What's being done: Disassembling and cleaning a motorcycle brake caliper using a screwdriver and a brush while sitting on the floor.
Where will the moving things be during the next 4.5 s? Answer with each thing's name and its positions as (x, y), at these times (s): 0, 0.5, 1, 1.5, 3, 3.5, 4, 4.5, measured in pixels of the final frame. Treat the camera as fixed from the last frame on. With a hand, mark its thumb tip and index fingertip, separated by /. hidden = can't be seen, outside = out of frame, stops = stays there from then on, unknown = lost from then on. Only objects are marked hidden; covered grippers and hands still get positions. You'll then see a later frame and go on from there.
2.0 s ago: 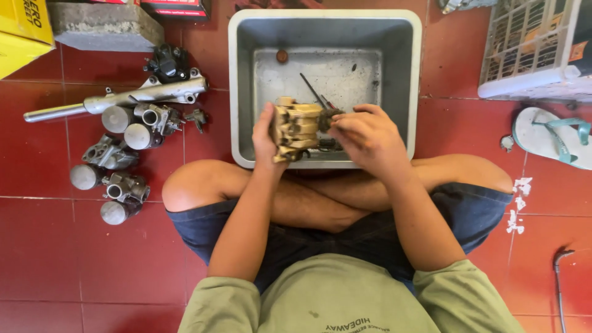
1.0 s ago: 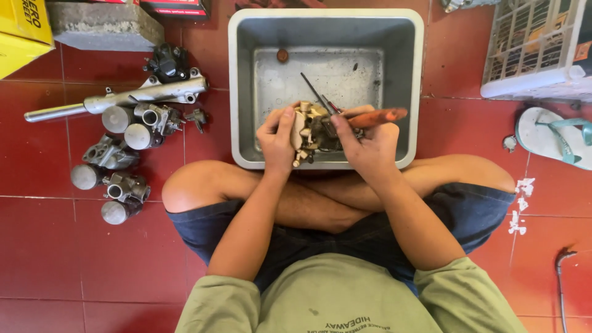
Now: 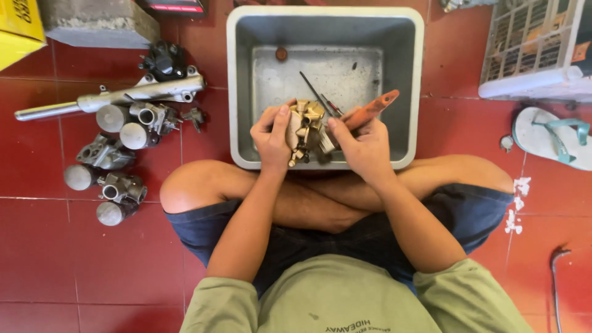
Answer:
gold brake caliper: (304, 130) (305, 128) (301, 128) (296, 124) (292, 120) (297, 123) (303, 120) (299, 124)
orange-handled brush: (353, 121) (360, 114) (334, 144) (327, 151) (340, 144) (325, 147) (339, 135) (324, 150)
left hand: (287, 108)/(296, 108) (284, 106)/(294, 105) (280, 102)/(288, 104) (274, 100)/(283, 108) (265, 97)/(275, 102) (283, 98)/(288, 98) (294, 102)/(290, 97) (289, 99)/(292, 99)
right hand: (335, 119)/(341, 125) (340, 109)/(344, 118) (321, 139)/(320, 137) (333, 185)/(316, 135) (319, 138)/(322, 134) (329, 173)/(316, 130) (318, 135)/(320, 135) (333, 182)/(315, 140)

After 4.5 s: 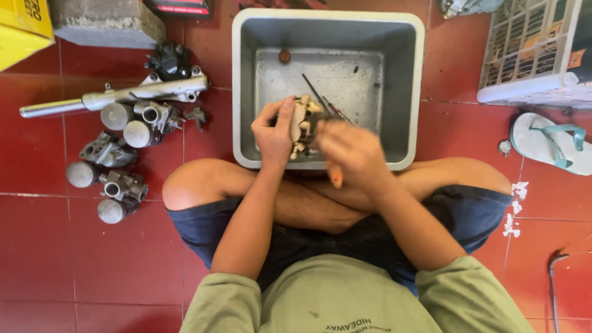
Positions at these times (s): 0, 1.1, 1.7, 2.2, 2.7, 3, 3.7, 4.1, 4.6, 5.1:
gold brake caliper: (302, 125) (320, 114) (304, 124) (306, 131) (313, 135) (299, 127) (298, 125) (303, 125) (300, 123) (313, 139)
orange-handled brush: (327, 150) (366, 114) (397, 109) (359, 120) (361, 132) (328, 155) (353, 142) (353, 131) (354, 129) (370, 132)
left hand: (292, 100)/(294, 100) (321, 119)/(302, 94) (270, 100)/(302, 103) (280, 109)/(305, 112) (299, 122)/(308, 106) (284, 125)/(296, 98) (283, 130)/(285, 93) (298, 133)/(295, 95) (304, 144)/(290, 91) (326, 161)/(307, 103)
right hand: (335, 181)/(318, 140) (351, 106)/(348, 97) (395, 105)/(383, 93) (340, 129)/(342, 115) (340, 130)/(347, 120) (315, 150)/(316, 147) (331, 136)/(338, 126) (331, 143)/(335, 144) (329, 139)/(338, 141) (342, 123)/(350, 126)

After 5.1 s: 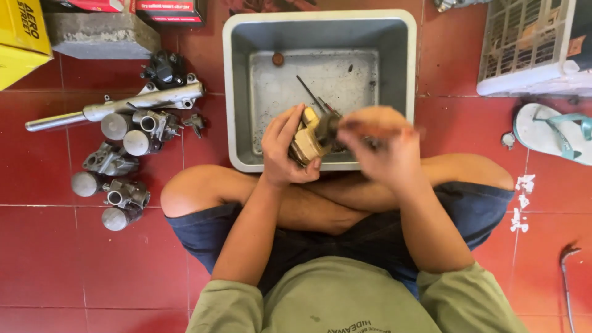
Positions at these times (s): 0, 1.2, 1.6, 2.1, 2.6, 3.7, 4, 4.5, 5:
gold brake caliper: (309, 139) (315, 162) (309, 154) (308, 154) (288, 135) (282, 129) stops
orange-handled brush: (365, 130) (372, 125) (358, 140) (350, 150) (330, 155) (322, 147) (326, 137) (324, 145) (336, 134)
left hand: (323, 161)/(302, 103) (291, 121)/(328, 132) (287, 117)/(312, 131) (283, 118)/(313, 126) (258, 113)/(288, 109) (248, 111)/(292, 94) (252, 112)/(287, 97) (250, 110)/(292, 96) (250, 107)/(290, 95)
right hand: (338, 123)/(346, 125) (343, 125)/(344, 119) (336, 158)/(342, 148) (330, 141)/(338, 139) (311, 148)/(315, 146) (311, 155)/(322, 154) (313, 146)/(325, 146) (315, 146)/(319, 137) (324, 137)/(332, 133)

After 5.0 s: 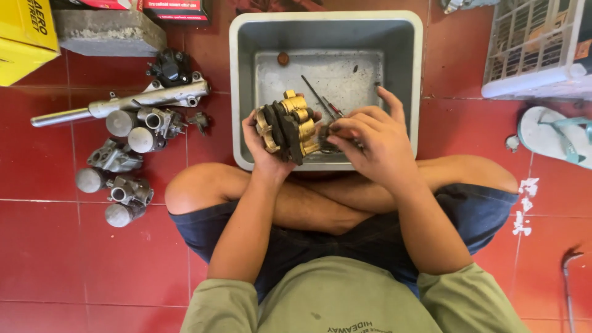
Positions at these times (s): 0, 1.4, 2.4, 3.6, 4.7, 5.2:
gold brake caliper: (287, 128) (294, 117) (290, 111) (305, 127) (310, 125) (321, 126)
orange-handled brush: (340, 134) (338, 119) (334, 132) (361, 115) (373, 98) (357, 113)
left hand: (256, 106)/(295, 94) (276, 96)/(265, 99) (277, 96)/(272, 106) (280, 102)/(291, 106) (289, 104)/(296, 107) (323, 117)/(309, 107)
right hand: (329, 136)/(336, 133) (330, 127)/(334, 130) (320, 139)/(324, 143) (351, 119)/(348, 113) (352, 99)/(352, 98) (346, 111)/(336, 110)

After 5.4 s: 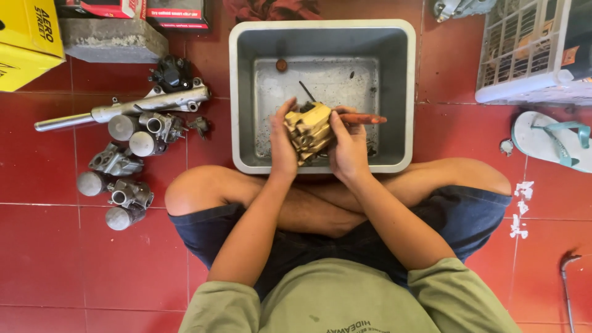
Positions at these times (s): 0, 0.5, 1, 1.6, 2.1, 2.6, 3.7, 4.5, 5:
gold brake caliper: (310, 131) (309, 136) (312, 143) (308, 138) (298, 133) (297, 131) (297, 133) (298, 131) (302, 130)
orange-handled brush: (352, 118) (366, 104) (344, 117) (324, 130) (327, 135) (334, 126) (324, 142) (341, 127) (344, 126)
left hand: (280, 114)/(287, 94) (268, 110)/(303, 107) (291, 111)/(308, 118) (294, 108)/(303, 115) (277, 103)/(290, 111) (268, 104)/(287, 112) (263, 104)/(287, 111) (274, 103)/(288, 117) (285, 107)/(288, 112)
right hand: (334, 111)/(333, 111) (350, 107)/(350, 98) (329, 128)/(329, 121) (315, 134)/(322, 126) (312, 137)/(319, 141) (316, 135)/(325, 136) (319, 142)/(318, 137) (318, 136)/(324, 141) (313, 134)/(322, 139)

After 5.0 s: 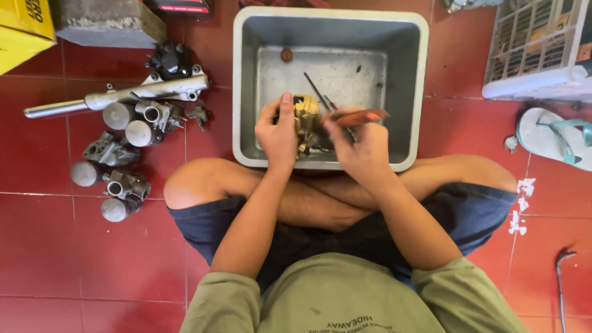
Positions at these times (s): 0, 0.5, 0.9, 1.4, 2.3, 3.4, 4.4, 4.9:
gold brake caliper: (305, 122) (302, 116) (320, 128) (324, 117) (301, 114) (307, 128) (292, 124) (295, 122)
orange-handled brush: (350, 120) (348, 126) (346, 94) (370, 104) (347, 123) (366, 131) (351, 93) (350, 77)
left hand: (288, 98)/(291, 103) (289, 100)/(290, 100) (318, 131)/(318, 112) (277, 107)/(272, 92) (290, 101)/(277, 95) (293, 125)/(291, 104) (276, 114)/(273, 103) (280, 119)/(277, 97)
right hand: (317, 127)/(327, 132) (316, 143)/(322, 146) (338, 97)/(325, 102) (364, 104)/(355, 96) (331, 125)/(348, 122) (347, 120)/(353, 124) (353, 88)/(356, 96) (348, 131)/(352, 129)

